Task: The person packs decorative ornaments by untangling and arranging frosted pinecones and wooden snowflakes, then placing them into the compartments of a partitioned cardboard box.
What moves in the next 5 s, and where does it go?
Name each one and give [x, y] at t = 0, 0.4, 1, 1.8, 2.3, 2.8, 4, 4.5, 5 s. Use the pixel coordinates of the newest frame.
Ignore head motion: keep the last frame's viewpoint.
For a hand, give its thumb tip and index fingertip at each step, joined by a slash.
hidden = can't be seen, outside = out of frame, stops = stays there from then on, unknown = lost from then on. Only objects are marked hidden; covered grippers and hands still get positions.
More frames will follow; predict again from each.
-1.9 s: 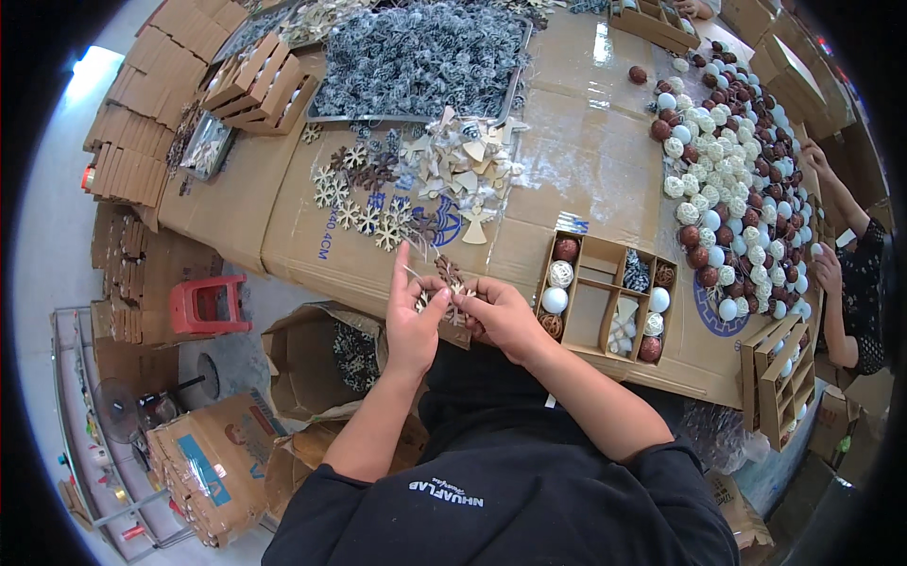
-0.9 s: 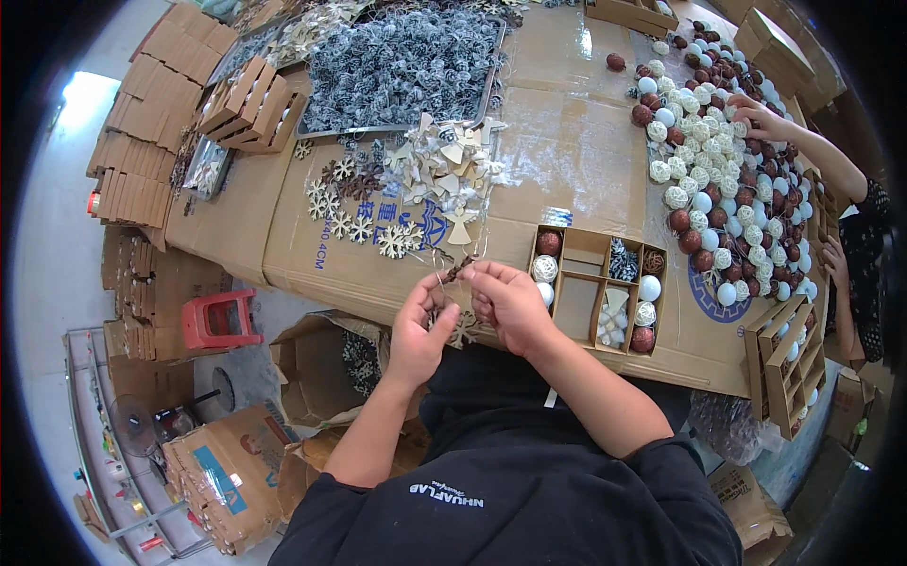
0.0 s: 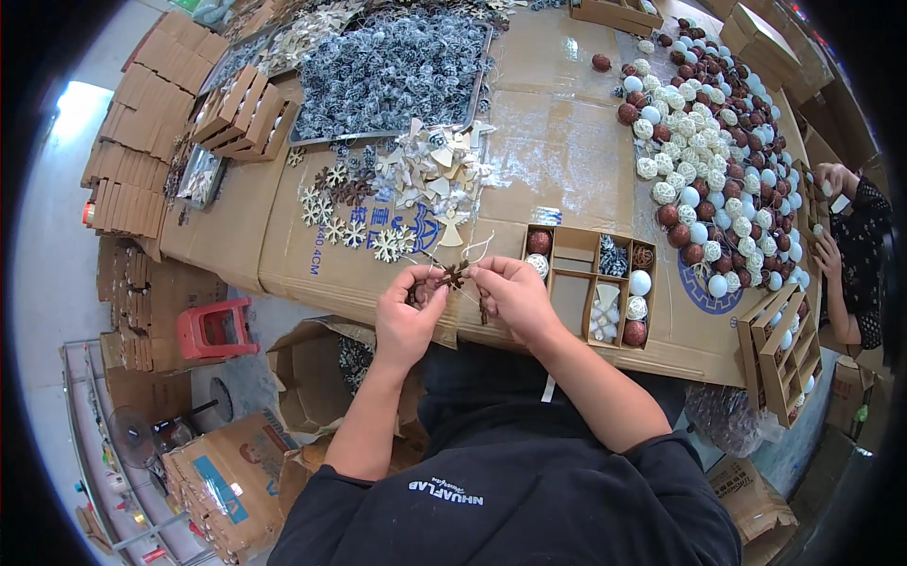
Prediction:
bunch of wooden snowflakes with strings: [445, 280] [450, 275] [450, 280] [448, 296] [462, 300] [452, 292] [474, 271] [471, 273] [465, 275]
pale wooden snowflake: [388, 245] [388, 245] [388, 245] [388, 245] [422, 261] [423, 260] hidden hidden hidden
left hand: [443, 286]/[441, 279] [447, 292]/[446, 284] [446, 296]/[449, 292] [445, 294]/[440, 265] [480, 322]/[462, 246] [446, 271]/[456, 263] [460, 293]/[458, 259] [457, 289]/[452, 255] [471, 280]/[456, 238]
right hand: [472, 270]/[467, 278] [474, 272]/[468, 278] [464, 293]/[474, 292] [470, 282]/[467, 282] [480, 287]/[468, 294] [489, 275]/[479, 282] [490, 269]/[489, 268] [494, 262]/[494, 256] [494, 272]/[498, 263]

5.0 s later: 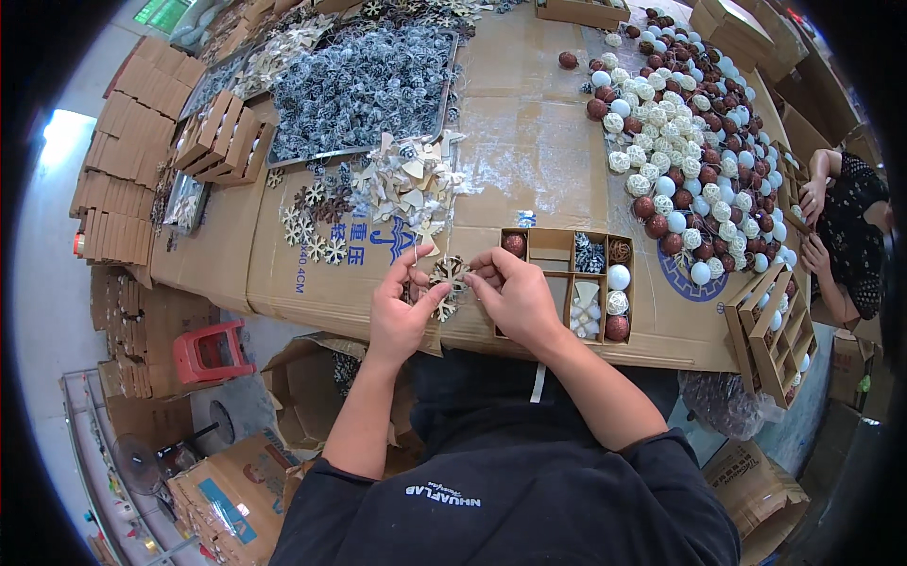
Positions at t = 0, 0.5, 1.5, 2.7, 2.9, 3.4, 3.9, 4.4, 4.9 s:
bunch of wooden snowflakes with strings: [444, 283] [441, 278] [453, 270] [419, 284] [413, 287] [418, 292] [414, 299] [386, 301] [432, 303]
left hand: [449, 288]/[432, 248] [444, 281]/[420, 246] [464, 272]/[406, 229] [427, 270]/[407, 225] [414, 271]/[405, 227] [427, 280]/[419, 233] [415, 287]/[414, 232] [378, 292]/[379, 226] [437, 296]/[438, 253]
right hand: [472, 278]/[475, 269] [471, 272]/[472, 272] [485, 271]/[487, 249] [503, 252]/[506, 253] [501, 258]/[506, 256] [485, 277]/[482, 275] [488, 272]/[489, 265] [495, 262]/[495, 259] [502, 265]/[501, 236]

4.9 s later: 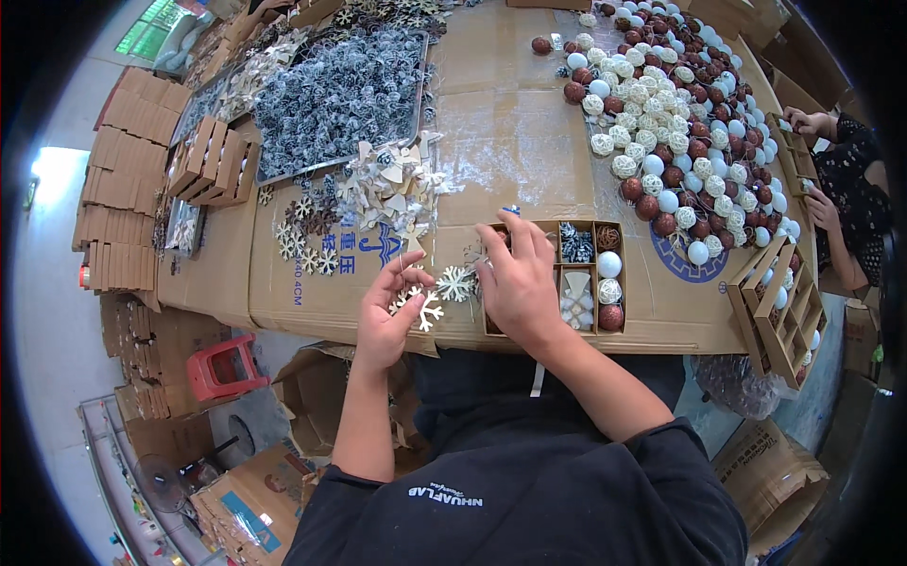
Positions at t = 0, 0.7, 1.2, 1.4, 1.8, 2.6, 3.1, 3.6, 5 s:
bunch of wooden snowflakes with strings: [419, 306] [425, 329] [444, 337] [453, 341] [435, 342] [386, 325] [436, 295] [415, 305] [417, 280]
left hand: [424, 298]/[422, 256] [431, 323]/[441, 270] [448, 343]/[468, 290] [458, 354]/[483, 304] [403, 348]/[436, 316] [342, 324]/[385, 254] [434, 287]/[441, 272] [398, 273]/[416, 266] [398, 268]/[409, 262]
right hand: [485, 263]/[480, 234] [471, 267]/[473, 265] [470, 267]/[472, 262] [469, 271]/[470, 264] [457, 284]/[458, 274] [464, 285]/[461, 283] [460, 298]/[462, 297] [453, 314]/[459, 309] [479, 276]/[475, 277]

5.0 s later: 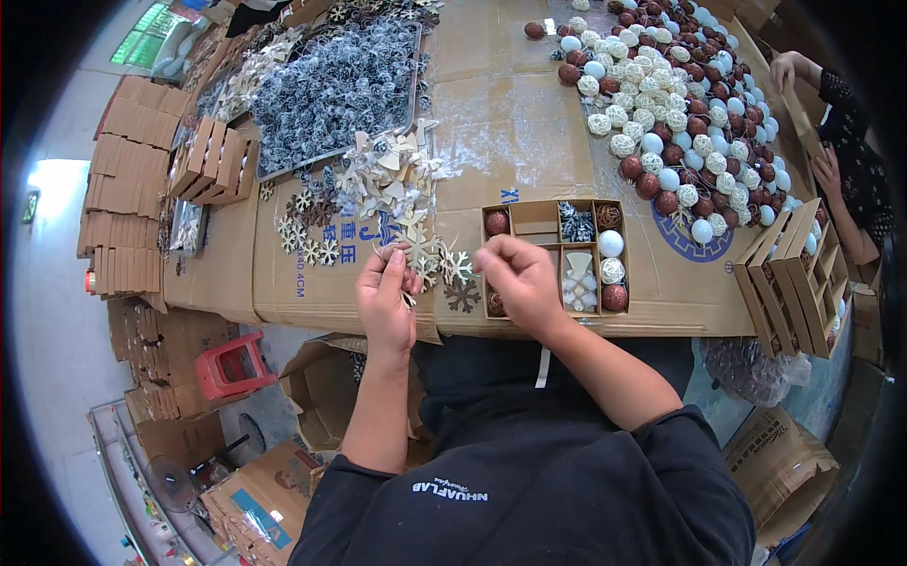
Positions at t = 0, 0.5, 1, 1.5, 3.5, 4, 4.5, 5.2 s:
bunch of wooden snowflakes with strings: [415, 265] [419, 265] [422, 275] [438, 268] [392, 356] [410, 330] [416, 265] [505, 244]
pale wooden snowflake: [455, 266] [455, 266] [455, 266] hidden [434, 227] [463, 265] hidden hidden
left hand: [396, 253]/[407, 247] [403, 245]/[412, 239] [410, 252]/[417, 246] [428, 253]/[434, 249] [395, 342]/[431, 316] [392, 297]/[389, 255] [444, 261]/[358, 203] [484, 253]/[456, 192]
right hand: [478, 258]/[474, 260] [457, 278]/[462, 278] [458, 273]/[463, 288] [461, 269]/[467, 261] [436, 298]/[433, 291] [449, 242]/[469, 225] [411, 219]/[418, 225] [516, 200]/[511, 215]

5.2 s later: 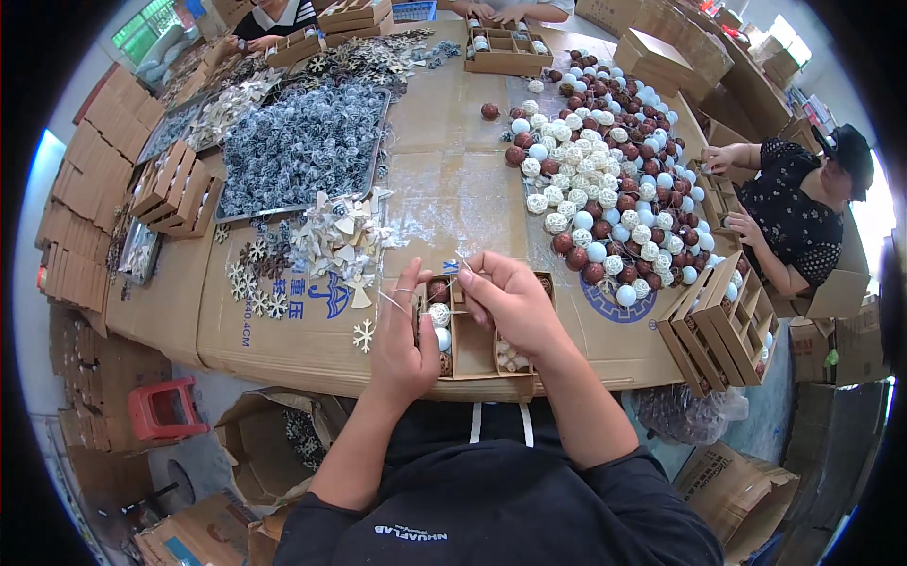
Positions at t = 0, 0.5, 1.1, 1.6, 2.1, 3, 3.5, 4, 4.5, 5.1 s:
bunch of wooden snowflakes with strings: [451, 310] [473, 333] [480, 333] [484, 333] [490, 348] [466, 363] [472, 404] [481, 420] [471, 352] [452, 316]
left hand: [430, 317]/[410, 260] [497, 348]/[473, 272] [510, 356]/[472, 262] [492, 351]/[480, 265] [493, 365]/[494, 304] [464, 373]/[478, 357] [450, 406]/[505, 317] [468, 423]/[522, 398] [449, 312]/[467, 329] [426, 315]/[441, 302]
right hand: [463, 271]/[457, 284] [527, 282]/[517, 293] [528, 296]/[516, 307] [551, 308]/[514, 287] [572, 348]/[523, 281] [521, 355]/[496, 302] [528, 337]/[539, 291] [538, 375]/[532, 391] [480, 383]/[491, 361] [471, 315]/[477, 307]

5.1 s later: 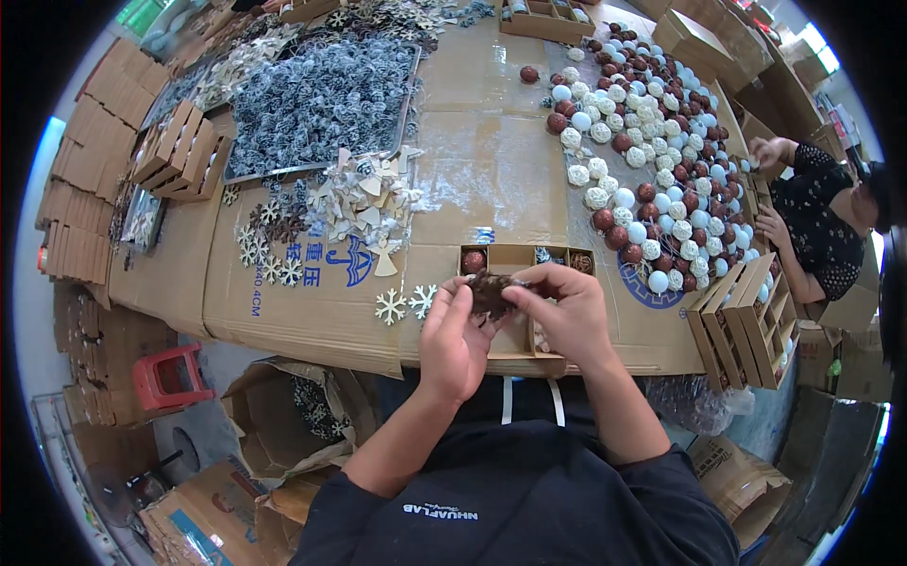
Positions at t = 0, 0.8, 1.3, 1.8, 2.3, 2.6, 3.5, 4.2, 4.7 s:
partitioned cardboard box of ornaments: [527, 301] [518, 307] [524, 301] [316, 204] [126, 132] [133, 143] [164, 127] [153, 139] [174, 108]
bunch of wooden snowflakes with strings: [489, 293] [496, 277] [499, 270] [293, 170] hidden hidden hidden hidden hidden
left hand: [461, 291]/[477, 276] [456, 344]/[450, 326] [455, 334]/[448, 338] [241, 257]/[245, 271] [114, 177]/[123, 182] [121, 188]/[127, 188] [130, 153]/[124, 164] [147, 151]/[143, 153] [426, 353]/[437, 354]
right hand: [510, 293]/[516, 284] [505, 268]/[515, 267] [506, 264]/[512, 263] [579, 286]/[588, 301] [546, 290]/[559, 303] [550, 290]/[563, 305] [552, 291]/[562, 304] [546, 292]/[557, 303] [535, 287]/[544, 297]

